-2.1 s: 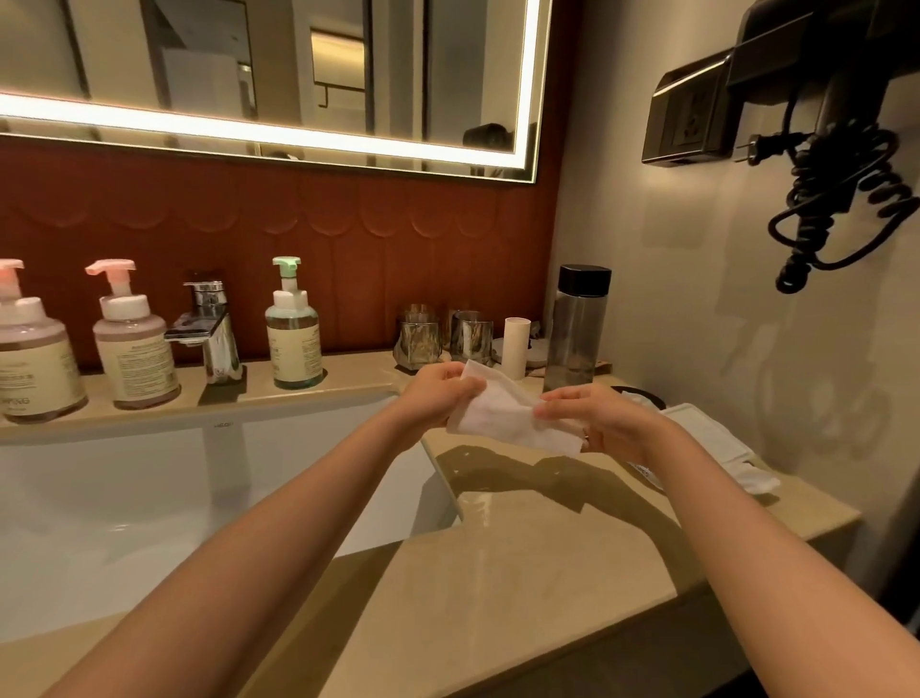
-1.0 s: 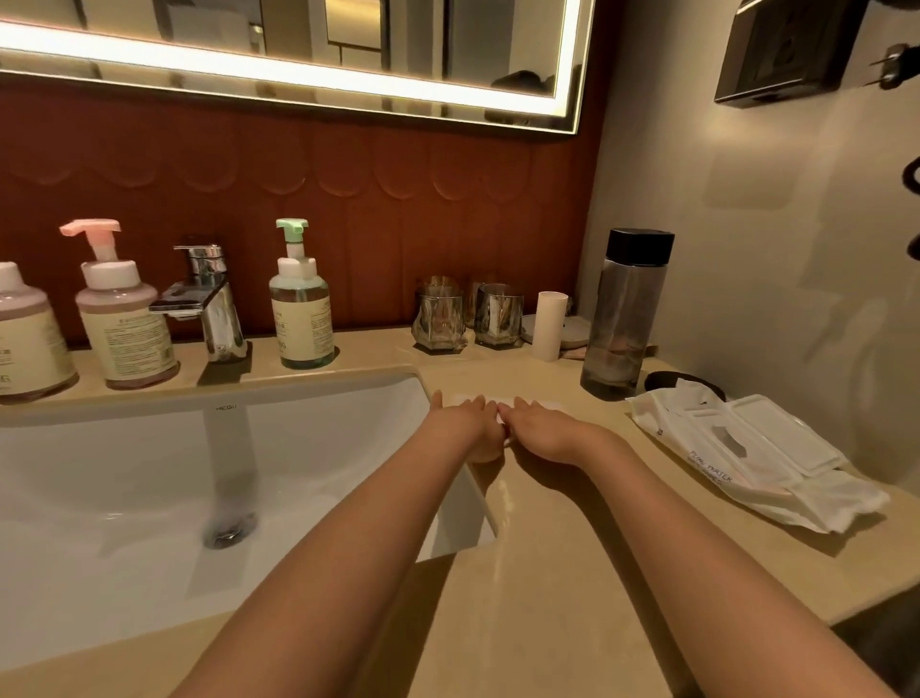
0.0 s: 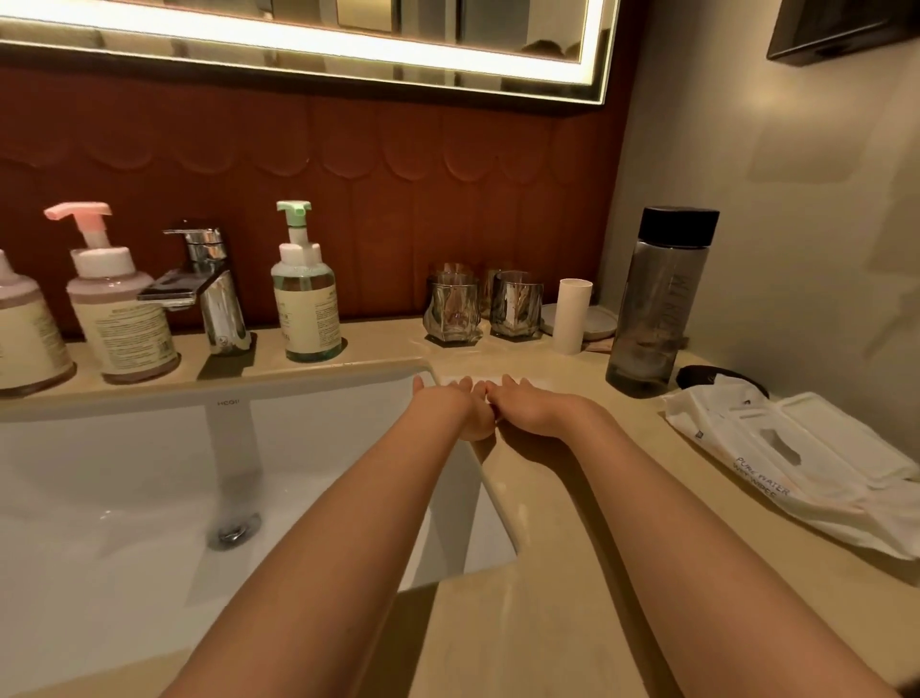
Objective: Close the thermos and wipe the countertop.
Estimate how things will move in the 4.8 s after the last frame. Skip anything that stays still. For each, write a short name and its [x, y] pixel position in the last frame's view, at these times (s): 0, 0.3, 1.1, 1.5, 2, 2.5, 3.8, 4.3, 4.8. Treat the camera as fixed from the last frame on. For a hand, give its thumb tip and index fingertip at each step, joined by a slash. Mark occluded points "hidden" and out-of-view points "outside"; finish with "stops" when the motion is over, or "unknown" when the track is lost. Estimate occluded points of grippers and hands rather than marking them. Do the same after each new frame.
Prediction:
white wet wipe: [487, 387] [543, 413] [581, 491] [646, 543] [713, 606] [584, 618] outside outside hidden
left hand: [489, 408]/[484, 376] [552, 437]/[538, 398] [580, 535]/[561, 466] [664, 588]/[629, 504] [765, 669]/[687, 556] [630, 690]/[569, 571] outside outside unknown
right hand: [491, 392]/[484, 379] [551, 411]/[544, 396] [579, 511]/[564, 472] [678, 568]/[647, 520] [749, 639]/[709, 564] [606, 647]/[574, 561] outside unknown

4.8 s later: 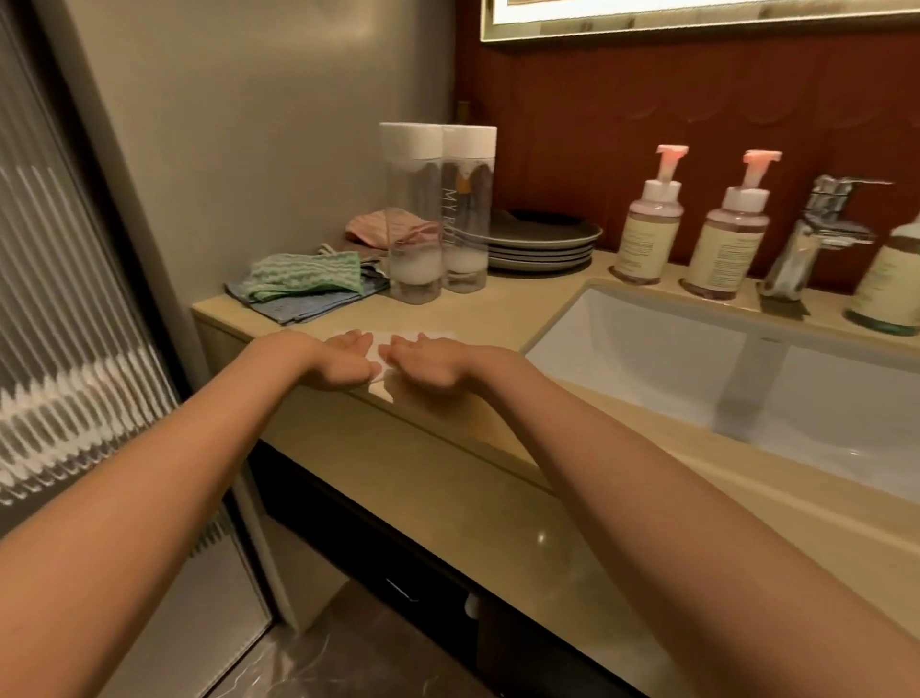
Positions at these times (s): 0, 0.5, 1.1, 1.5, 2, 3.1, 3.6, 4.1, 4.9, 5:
white wet wipe: [379, 350] [382, 314] [454, 322] [517, 301] [530, 292] [475, 354] [593, 421] [904, 530] outside outside
left hand: [378, 361]/[370, 332] [385, 325]/[370, 304] [466, 336]/[444, 308] [526, 315]/[506, 291] [544, 304]/[523, 283] [481, 390]/[461, 343] [615, 465]/[581, 395] outside/[848, 477] outside outside
right hand: [388, 347]/[390, 339] [383, 315]/[389, 309] [457, 318]/[460, 314] [520, 292]/[517, 310] [527, 283]/[526, 285] [478, 364]/[474, 346] [614, 445]/[596, 404] outside outside outside

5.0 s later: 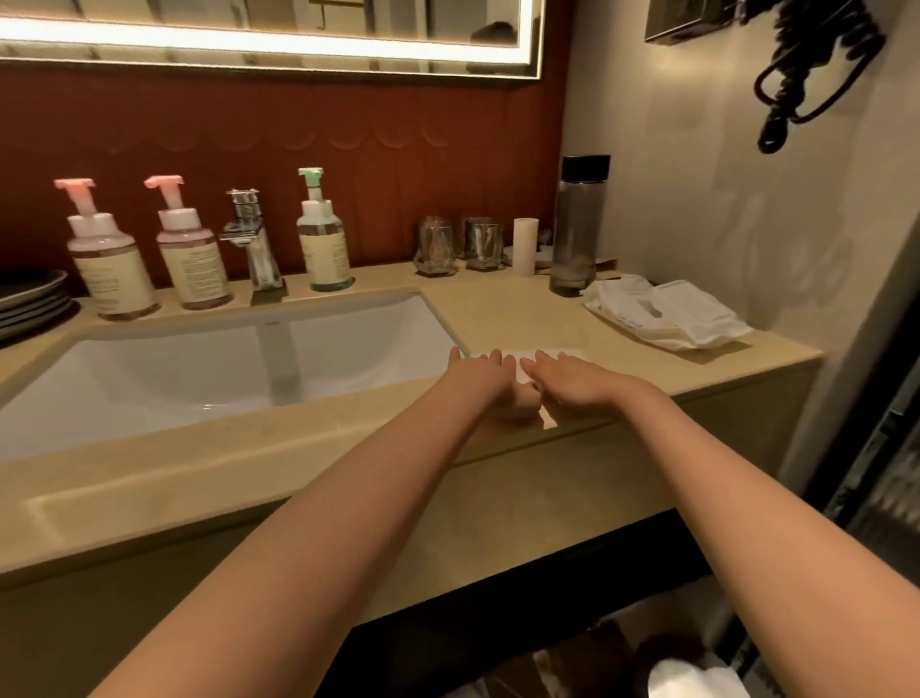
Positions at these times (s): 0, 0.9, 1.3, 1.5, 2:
white wet wipe: [522, 366] [582, 359] [772, 423] [837, 477] [807, 616]
left hand: [534, 387]/[510, 352] [575, 356]/[566, 350] [740, 379]/[736, 377] [789, 425]/[785, 421] [796, 585]/[796, 593]
right hand: [528, 362]/[524, 351] [583, 359]/[571, 366] [753, 417]/[737, 392] [832, 466]/[813, 450] [828, 591]/[799, 582]

